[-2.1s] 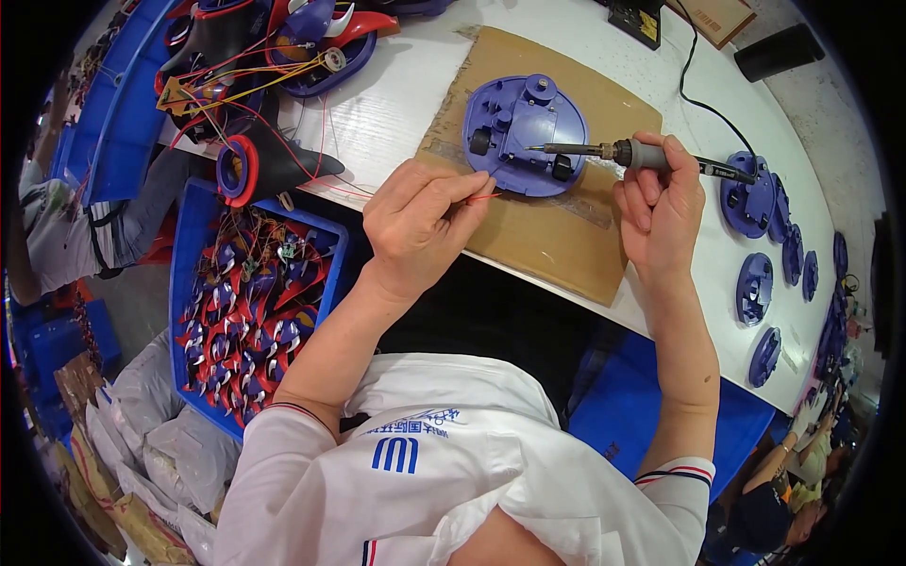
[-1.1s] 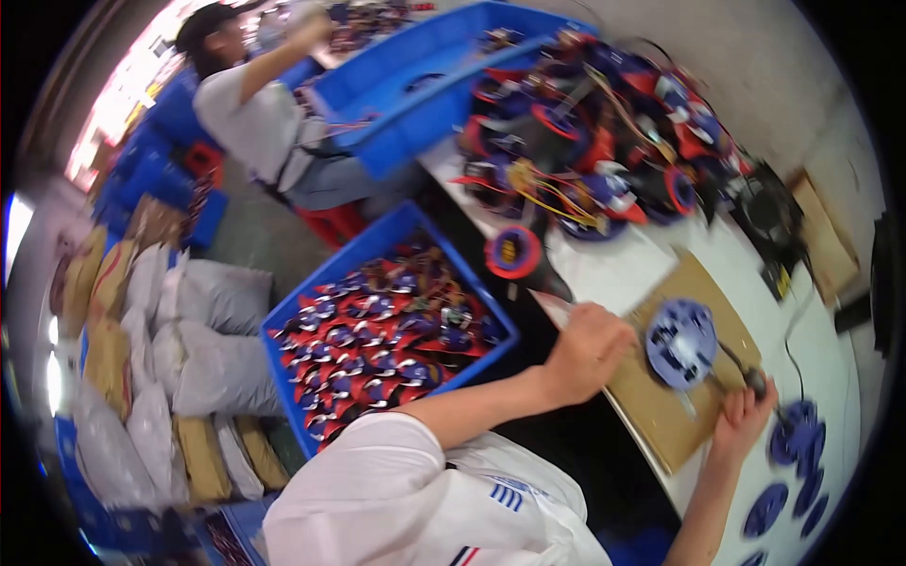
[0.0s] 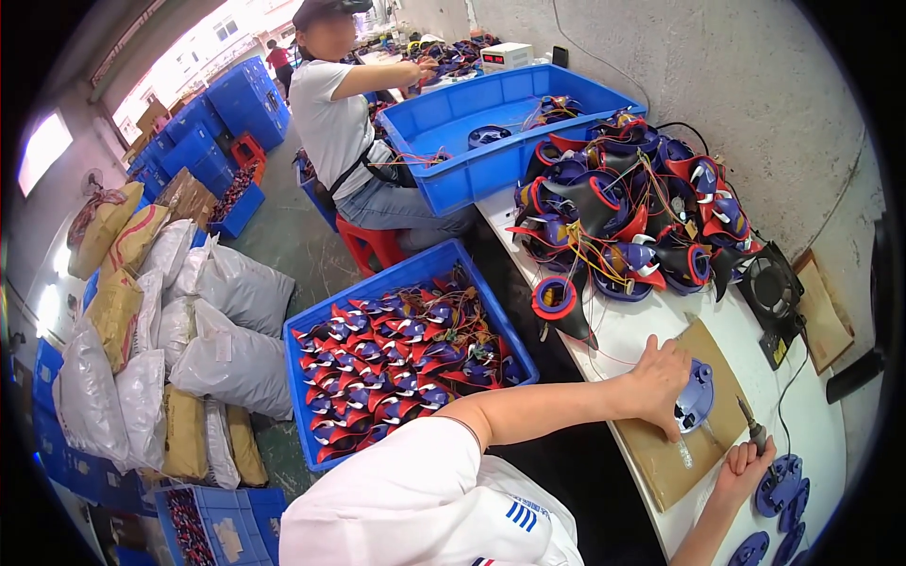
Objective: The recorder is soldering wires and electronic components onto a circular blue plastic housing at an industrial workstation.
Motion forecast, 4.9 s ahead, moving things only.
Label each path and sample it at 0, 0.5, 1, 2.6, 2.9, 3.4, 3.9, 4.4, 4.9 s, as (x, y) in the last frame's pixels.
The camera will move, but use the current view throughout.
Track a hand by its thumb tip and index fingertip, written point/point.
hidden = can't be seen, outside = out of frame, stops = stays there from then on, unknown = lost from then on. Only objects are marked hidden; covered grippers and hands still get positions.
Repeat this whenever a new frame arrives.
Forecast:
soldering iron: (756, 432) (756, 432) (751, 430) hidden (737, 455) (739, 456) (745, 456) (754, 452) (758, 457)
round blue plastic housing: (692, 395) (687, 427) (684, 429) (684, 429) (684, 429) (684, 429) (684, 429) (684, 429) (678, 350)
thin red wire: (609, 361) (603, 359) (597, 356) (618, 354) (620, 354) (626, 355) (626, 356) (630, 352) hidden
left hand: (670, 431)/(677, 374) (667, 458)/(693, 387) (680, 382)/(688, 382) (684, 419)/(688, 420) (686, 419)/(689, 420) (687, 418)/(689, 421) (686, 420)/(688, 421) (676, 450)/(713, 402) (671, 351)/(681, 318)

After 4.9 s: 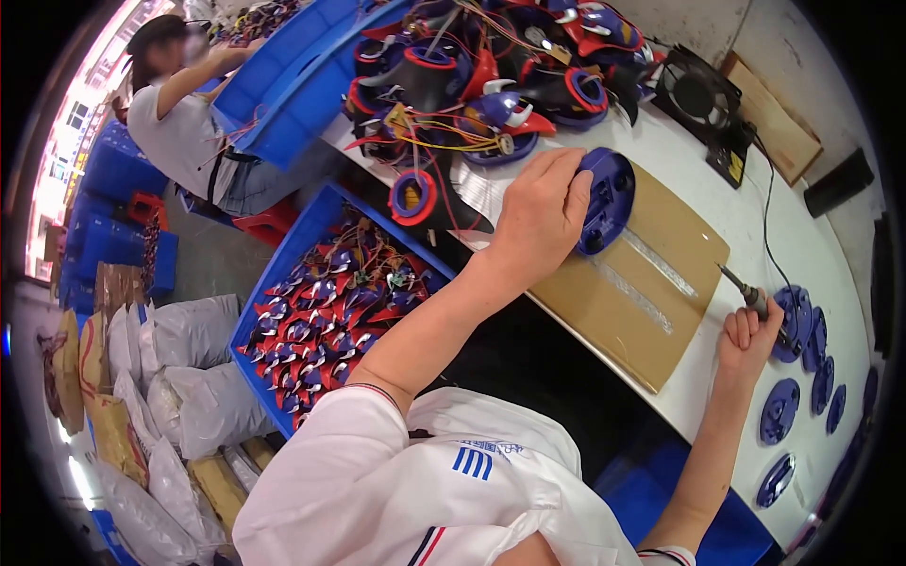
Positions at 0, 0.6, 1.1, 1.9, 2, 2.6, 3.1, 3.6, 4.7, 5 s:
soldering iron: (755, 299) (750, 294) (751, 303) (746, 302) (747, 298) (745, 302) (739, 296) (793, 262) (777, 276) (766, 283)
round blue plastic housing: (602, 201) (573, 180) (573, 180) (573, 180) (573, 180) (573, 180) (573, 180) (573, 180) (573, 180) (584, 169)
round blue plastic housing: (790, 323) (790, 323) (790, 323) (790, 323) (790, 323) (790, 323) (790, 323) (790, 323) (657, 275) (658, 273)
black, red and purple toy body with wires: (429, 200) (441, 198) (463, 177) (588, 156) (589, 149) (583, 155) (583, 155) (583, 155) (583, 155) (578, 144)
left hand: (590, 205)/(588, 160) (473, 209)/(425, 171) (489, 200)/(448, 139) (600, 189)/(581, 118) (599, 184)/(580, 114) (510, 141)/(415, 90) (575, 199)/(553, 109) (665, 277)/(692, 223) (639, 321)/(664, 233) (590, 181)/(601, 129)
right hand: (769, 298)/(760, 288) (767, 296)/(760, 295) (767, 301)/(758, 294) (763, 299)/(755, 292) (763, 298)/(755, 291) (766, 303)/(756, 297) (756, 295)/(747, 294) (806, 265)/(796, 262) (793, 276)/(785, 268) (779, 282)/(771, 276)

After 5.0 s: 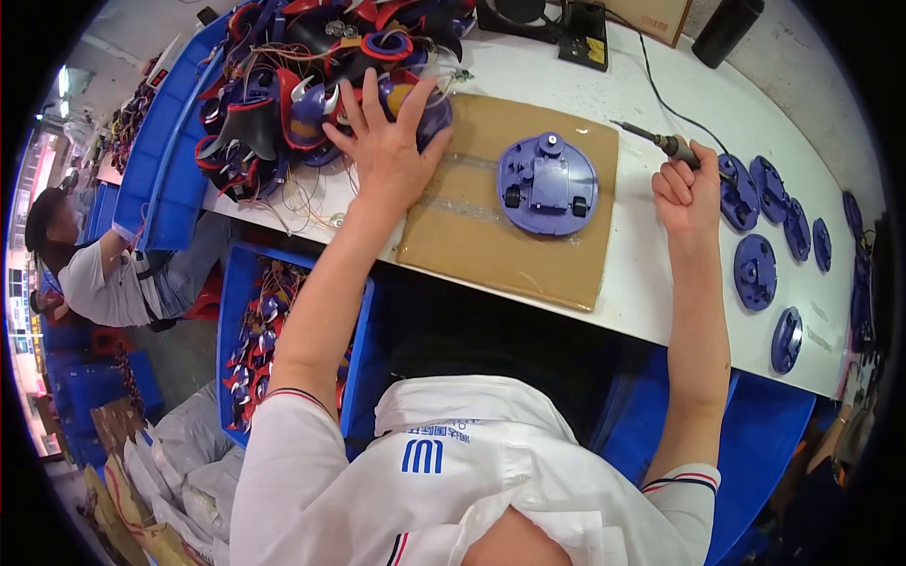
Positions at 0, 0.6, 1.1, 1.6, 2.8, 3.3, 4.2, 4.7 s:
soldering iron: (677, 147) (681, 150) (692, 148) (686, 143) (678, 137) (671, 145) (658, 154) (661, 138)
black, red and purple toy body with wires: hidden hidden hidden hidden (338, 298) (353, 297) (362, 293) (217, 310)
left hand: (441, 129)/(423, 77) (571, 233)/(547, 133) (447, 231)/(432, 195) (330, 305)/(329, 307) (340, 309)/(330, 301) (368, 286)/(359, 288) (378, 285)/(369, 287) (199, 345)/(201, 344)
right hand: (692, 140)/(679, 137) (697, 144)/(683, 139) (706, 148)/(702, 158) (697, 142)/(687, 146) (691, 136)/(689, 146) (685, 140)/(687, 155) (675, 128)/(670, 139) (676, 131)/(676, 145)

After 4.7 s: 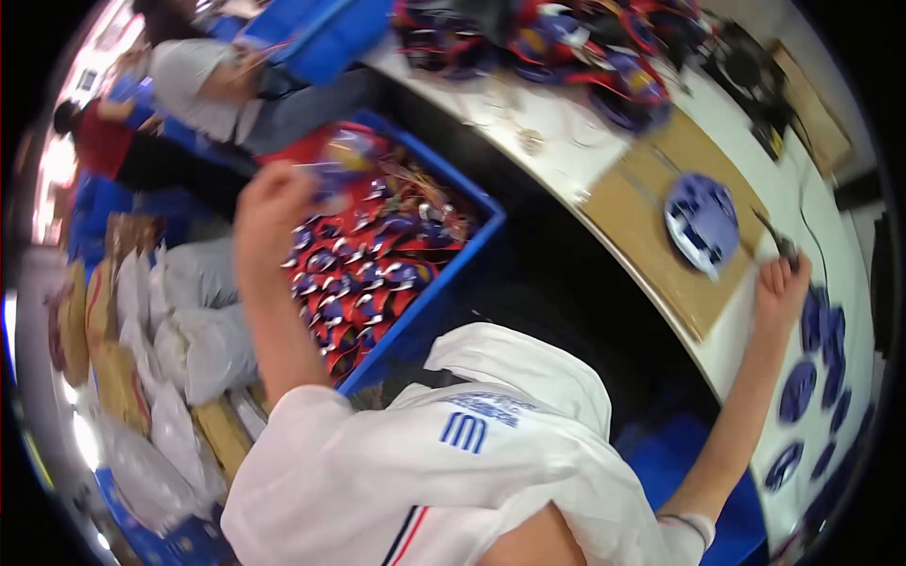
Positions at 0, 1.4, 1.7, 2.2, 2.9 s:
soldering iron: (786, 248) (796, 262) (791, 253) (783, 264) (762, 268)
black, red and purple toy body with wires: (333, 163) (558, 69) (570, 116) stops
thin black wire: hidden (729, 185) (731, 187) (736, 197) (682, 162)
left hand: (307, 181)/(309, 182) (653, 229)/(685, 237) (661, 252)/(687, 266) (659, 245)/(684, 259) (659, 194)/(665, 205)
right hand: (798, 250)/(794, 260) (811, 267)/(802, 255) (808, 253)/(795, 237) (801, 264)/(788, 248) (785, 264)/(766, 252)

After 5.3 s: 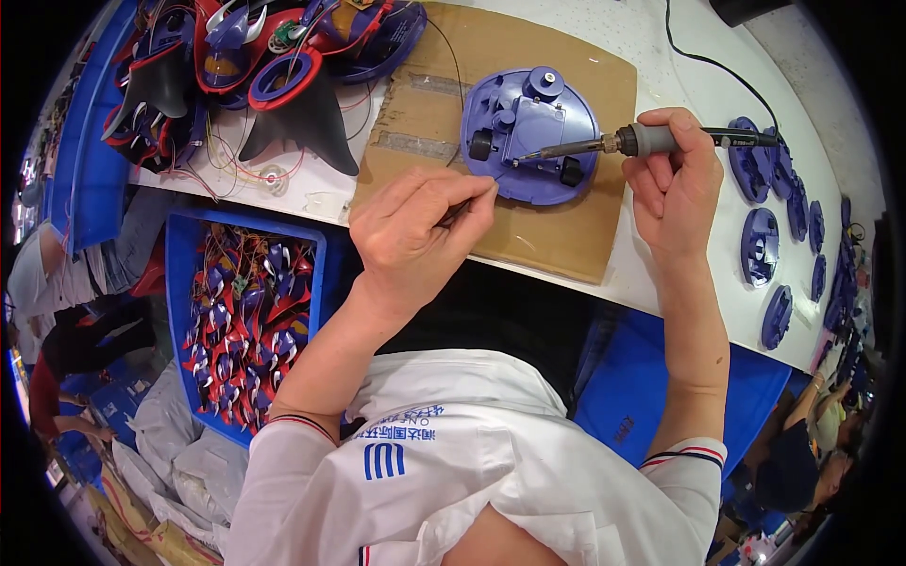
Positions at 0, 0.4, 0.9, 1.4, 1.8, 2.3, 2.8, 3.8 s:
soldering iron: hidden (647, 130) (687, 127) (707, 130) (724, 123) (713, 117) (685, 87) (690, 120)
thin red wire: hidden hidden outside outside (684, 18) hidden hidden (489, 63)
thin black wire: hidden (451, 79) (420, 208) stops

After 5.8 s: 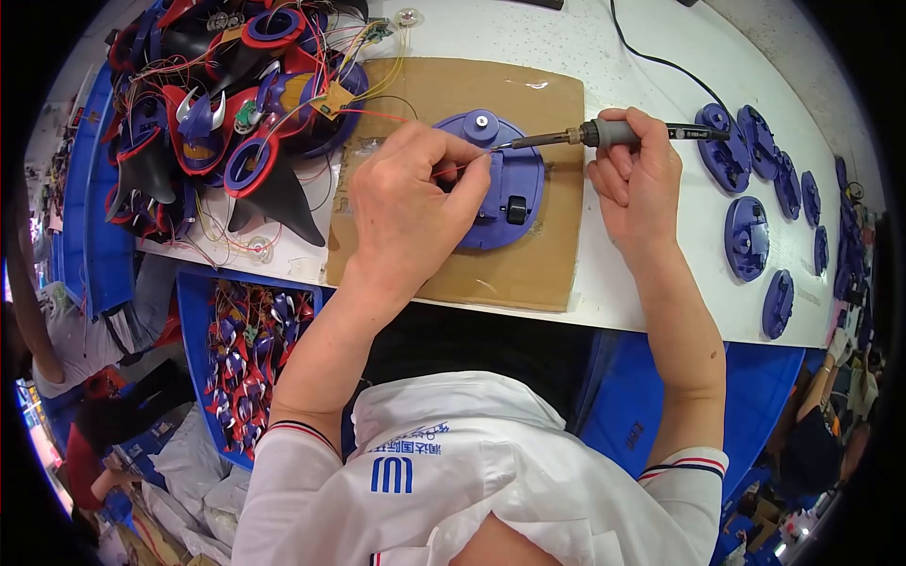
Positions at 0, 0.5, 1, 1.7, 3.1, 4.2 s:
soldering iron: hidden hidden (617, 129) (638, 123) (655, 112) (642, 115)
round blue plastic housing: (493, 180) (493, 180) (493, 180) (493, 180) (493, 180) (464, 125)
black, red and purple toy body with wires: (266, 184) (266, 184) (266, 184) (266, 184) (250, 180) (403, 83)
thin red wire: (379, 115) (379, 115) (379, 114) (439, 178) (439, 178) hidden
left hand: (472, 167)/(468, 168) (472, 165)/(467, 169) (471, 165)/(466, 169) (415, 194)/(388, 164) (287, 182)/(227, 159) (436, 167)/(471, 97)

